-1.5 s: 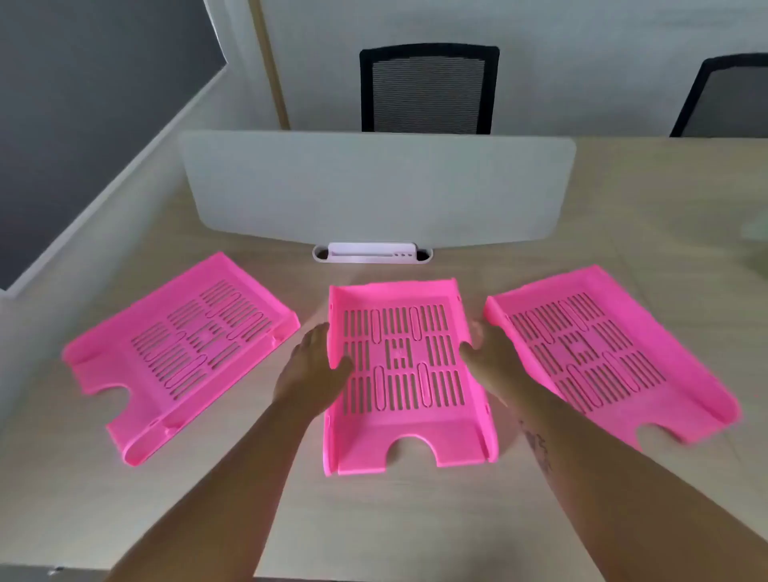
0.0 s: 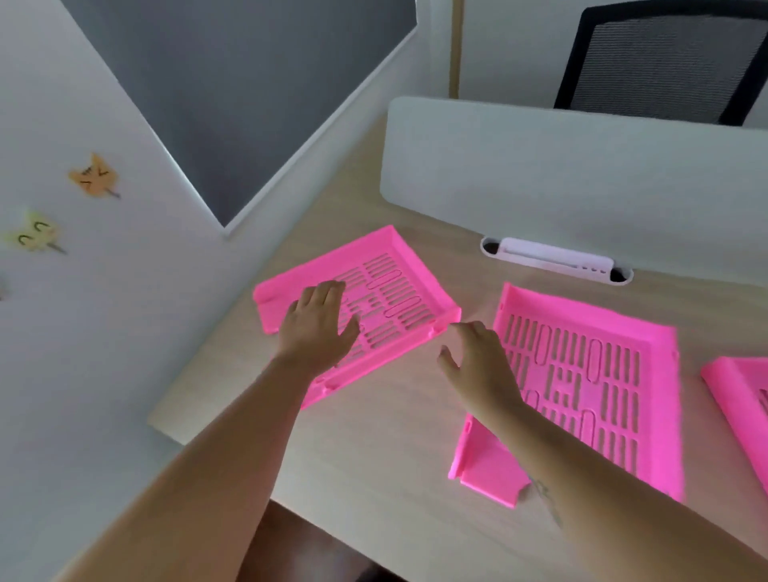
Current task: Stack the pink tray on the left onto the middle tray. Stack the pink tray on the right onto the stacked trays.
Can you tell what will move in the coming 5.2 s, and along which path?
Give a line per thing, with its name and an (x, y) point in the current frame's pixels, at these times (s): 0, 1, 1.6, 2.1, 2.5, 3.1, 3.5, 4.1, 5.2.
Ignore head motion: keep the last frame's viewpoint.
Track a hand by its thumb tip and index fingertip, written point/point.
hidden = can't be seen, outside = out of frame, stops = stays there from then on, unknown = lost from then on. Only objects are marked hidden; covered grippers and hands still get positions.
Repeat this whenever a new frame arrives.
pink slotted paper tray: (364, 307) (352, 314) (455, 330) (581, 399) (573, 397) (578, 395) (573, 393) (564, 380) (557, 366)
left hand: (355, 319)/(338, 295) (280, 271)/(284, 278) (364, 304)/(354, 312) (481, 382)/(465, 385) (485, 379)/(477, 390) (483, 410)/(495, 415) (491, 450)/(486, 428) (477, 440)/(469, 418) (506, 354)/(480, 314)
right hand: (447, 355)/(451, 339) (395, 342)/(399, 345) (557, 335)/(566, 344) (724, 405)/(724, 418) (710, 414)/(698, 401) (699, 478)/(680, 486) (673, 507)/(680, 479) (662, 509)/(661, 486) (700, 446)/(740, 429)

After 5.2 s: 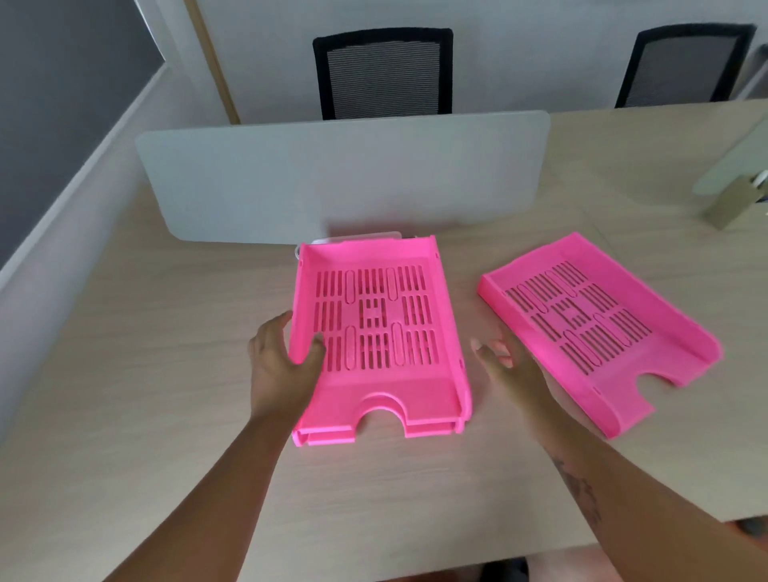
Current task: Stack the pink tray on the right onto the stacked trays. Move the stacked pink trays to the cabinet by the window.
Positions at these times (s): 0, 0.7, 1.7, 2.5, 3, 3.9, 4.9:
pink slotted paper tray: (588, 325) (547, 333) (535, 269) (372, 299) (369, 306) (371, 297) (372, 298)
left hand: (320, 337)/(289, 313) (597, 348)/(543, 310) (499, 303)/(505, 262) (286, 333)/(309, 296) (291, 331)/(307, 316) (293, 377)/(301, 377) (294, 385)/(309, 377)
right hand: (466, 340)/(490, 318) (666, 319)/(659, 300) (701, 288)/(681, 271) (475, 318)/(461, 311) (451, 333)/(452, 316) (449, 363)/(451, 347) (442, 373)/(436, 363)

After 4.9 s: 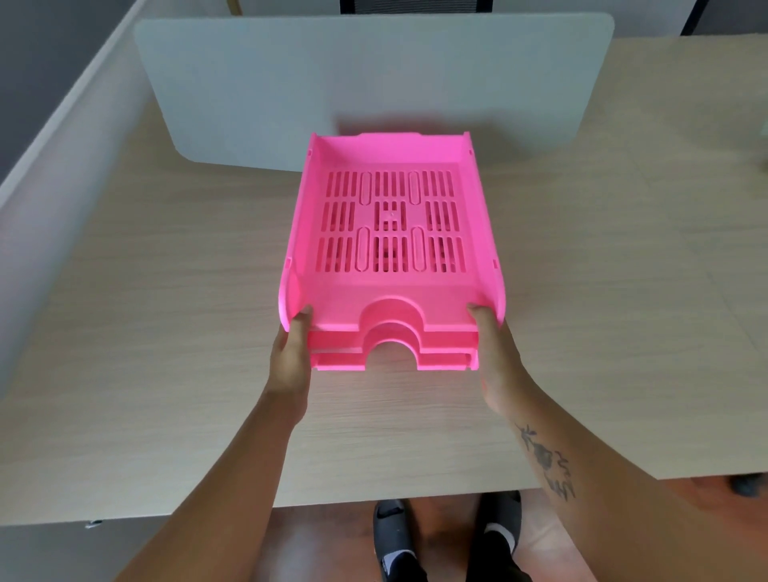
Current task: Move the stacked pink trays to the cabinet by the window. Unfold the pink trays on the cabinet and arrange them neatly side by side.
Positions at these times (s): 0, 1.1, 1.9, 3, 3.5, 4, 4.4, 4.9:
pink slotted paper tray: (391, 263) (361, 243) hidden hidden hidden hidden hidden hidden
pink slotted paper tray: (391, 288) (369, 289) hidden hidden hidden hidden hidden hidden
pink slotted paper tray: (391, 232) (362, 175) hidden hidden hidden hidden hidden hidden
left hand: (308, 310)/(323, 306) (217, 286)/(248, 286) unknown
right hand: (464, 306)/(457, 299) (512, 212)/(465, 210) unknown

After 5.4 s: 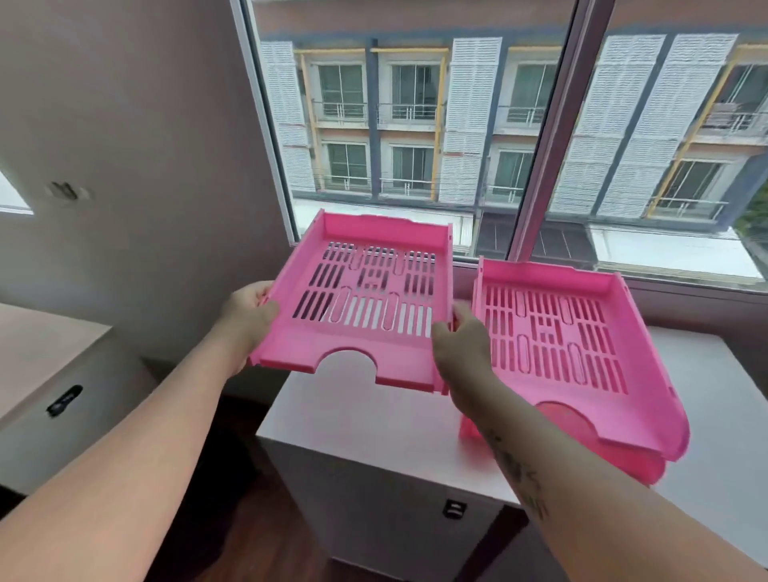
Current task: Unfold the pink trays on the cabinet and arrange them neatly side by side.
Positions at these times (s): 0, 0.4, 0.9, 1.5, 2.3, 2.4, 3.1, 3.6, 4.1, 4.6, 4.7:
pink slotted paper tray: (552, 348) (552, 348) (552, 348) (552, 348) (743, 380) outside (718, 406) (706, 390) stops
pink slotted paper tray: (544, 376) (544, 376) (544, 376) (544, 376) (544, 376) (544, 376) (540, 370) (536, 362) (538, 363) (545, 362) (545, 362)
pink slotted paper tray: (367, 295) (371, 363) (386, 350) (376, 350) stops
left hand: (273, 301)/(286, 283) (288, 374)/(306, 355) (309, 358)/(317, 347) (483, 297)/(461, 273) (667, 362)/(656, 367) (698, 378)/(674, 377) (600, 431)/(576, 393) (596, 423)/(569, 384) (601, 421)/(573, 383) (516, 360)/(489, 336) (467, 359)/(450, 340)
right hand: (443, 328)/(428, 315) (431, 411)/(447, 374) (438, 388)/(446, 349) (658, 323)/(666, 317) outside outside (743, 446)/(731, 407) (698, 431)/(686, 397) (696, 430)/(685, 396) (607, 372)/(603, 337) (560, 383)/(556, 347)

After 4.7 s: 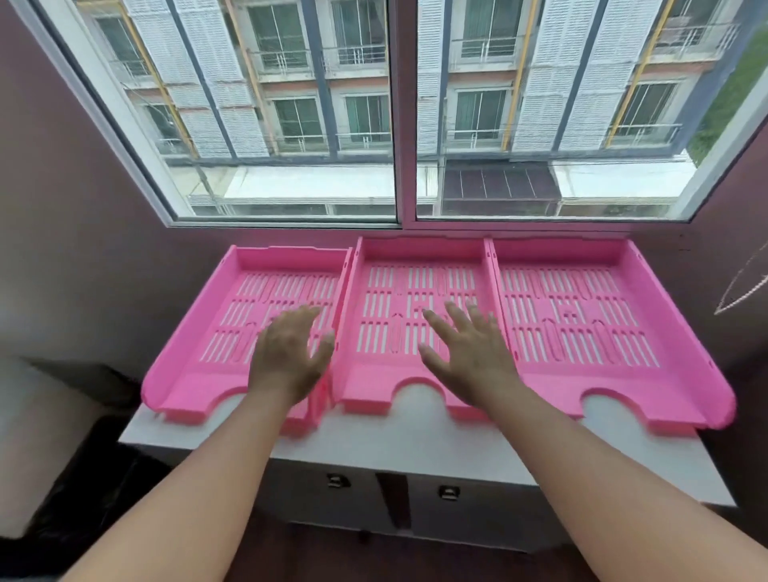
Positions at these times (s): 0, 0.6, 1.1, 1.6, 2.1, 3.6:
pink slotted paper tray: (258, 330) (276, 318) stops
left hand: (328, 331)/(319, 311) (307, 363)/(305, 333) (311, 353)/(309, 326) (332, 376)/(328, 342) (351, 375)/(326, 332) (342, 463)/(341, 422)
right hand: (422, 343)/(425, 305) (383, 371)/(399, 338) (383, 369)/(398, 335) (367, 403)/(385, 355) (395, 378)/(427, 315) (477, 470)/(485, 435)

